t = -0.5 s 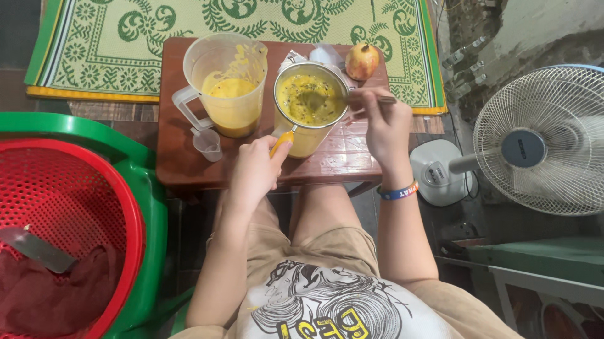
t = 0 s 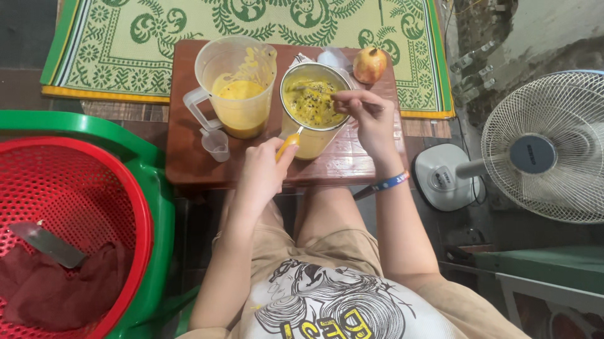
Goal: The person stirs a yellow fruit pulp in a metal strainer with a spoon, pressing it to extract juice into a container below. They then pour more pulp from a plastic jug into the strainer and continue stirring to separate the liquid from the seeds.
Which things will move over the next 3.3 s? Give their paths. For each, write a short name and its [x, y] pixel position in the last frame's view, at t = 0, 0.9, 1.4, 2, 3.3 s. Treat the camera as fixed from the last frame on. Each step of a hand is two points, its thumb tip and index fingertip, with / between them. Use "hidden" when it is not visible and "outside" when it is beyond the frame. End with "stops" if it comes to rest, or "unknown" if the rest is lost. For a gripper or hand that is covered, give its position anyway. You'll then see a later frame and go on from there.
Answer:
metal spoon: [332, 99] [355, 106] [365, 107] [361, 105] [362, 92]
right hand: [348, 95]/[337, 95] [374, 94]/[358, 109] [386, 97]/[371, 101] [384, 88]/[368, 95] [384, 95]/[364, 100]

